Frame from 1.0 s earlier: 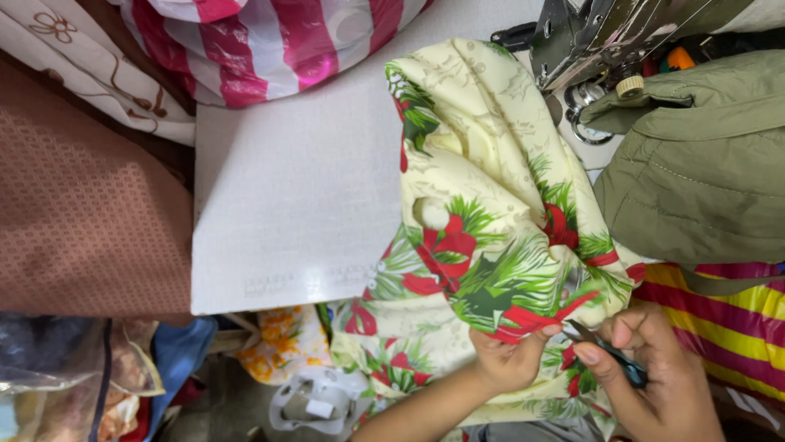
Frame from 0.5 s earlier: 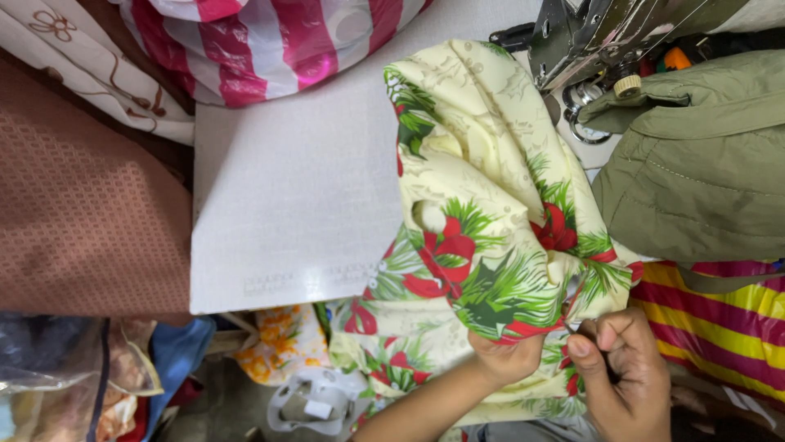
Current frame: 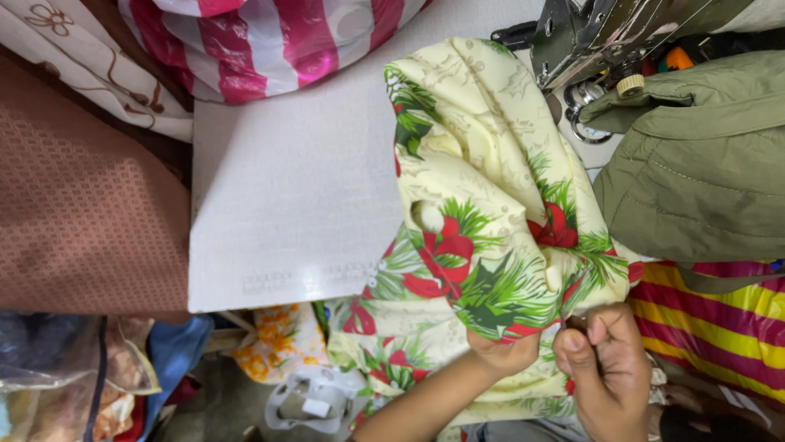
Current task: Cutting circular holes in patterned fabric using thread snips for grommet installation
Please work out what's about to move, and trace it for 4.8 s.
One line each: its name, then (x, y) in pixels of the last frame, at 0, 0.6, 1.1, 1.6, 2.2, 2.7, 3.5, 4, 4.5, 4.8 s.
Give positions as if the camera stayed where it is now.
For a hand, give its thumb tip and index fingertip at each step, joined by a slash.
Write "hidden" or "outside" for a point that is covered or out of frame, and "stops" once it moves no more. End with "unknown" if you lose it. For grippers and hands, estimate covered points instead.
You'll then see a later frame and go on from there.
blue-handled thread snips: (584, 334) (615, 319) (601, 287) (605, 284) (563, 284) (545, 111) (586, 276) (605, 336) (582, 334) (579, 331)
left hand: (549, 310)/(541, 304) (523, 291)/(524, 308) (541, 302)/(538, 298) (548, 312)/(537, 308) (521, 322)/(541, 258) (510, 346)/(512, 289) (540, 348)/(534, 281) (537, 307)/(528, 296) (535, 304)/(531, 295) (533, 306)/(530, 303)
right hand: (574, 335)/(592, 345) (639, 305)/(591, 314) (573, 290)/(621, 312) (566, 299)/(593, 316) (535, 292)/(529, 299) (513, 111)/(520, 123) (532, 287)/(538, 233) (586, 350)/(568, 317) (574, 351)/(559, 306) (566, 341)/(559, 319)

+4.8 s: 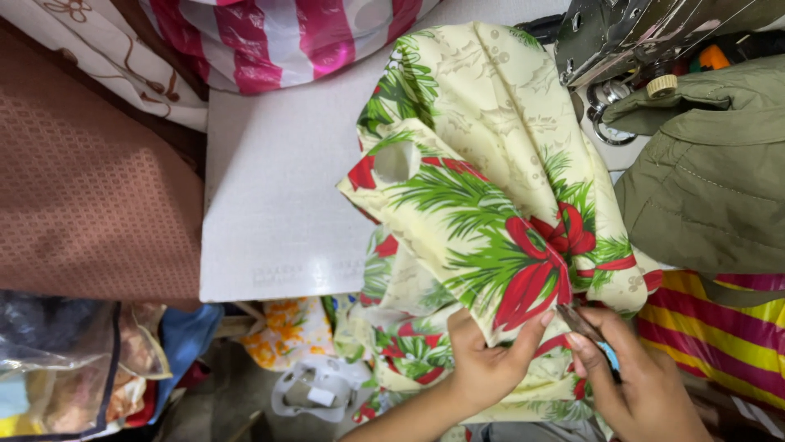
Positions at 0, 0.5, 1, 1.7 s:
blue-handled thread snips: (591, 338) (587, 330) (582, 322) (611, 331)
left hand: (545, 312)/(543, 308) (524, 312)/(540, 315) (520, 304)/(526, 327) (548, 306)/(507, 336)
right hand: (577, 347)/(570, 323) (575, 313)/(575, 349) (575, 317)/(576, 354) (568, 329)/(603, 358)

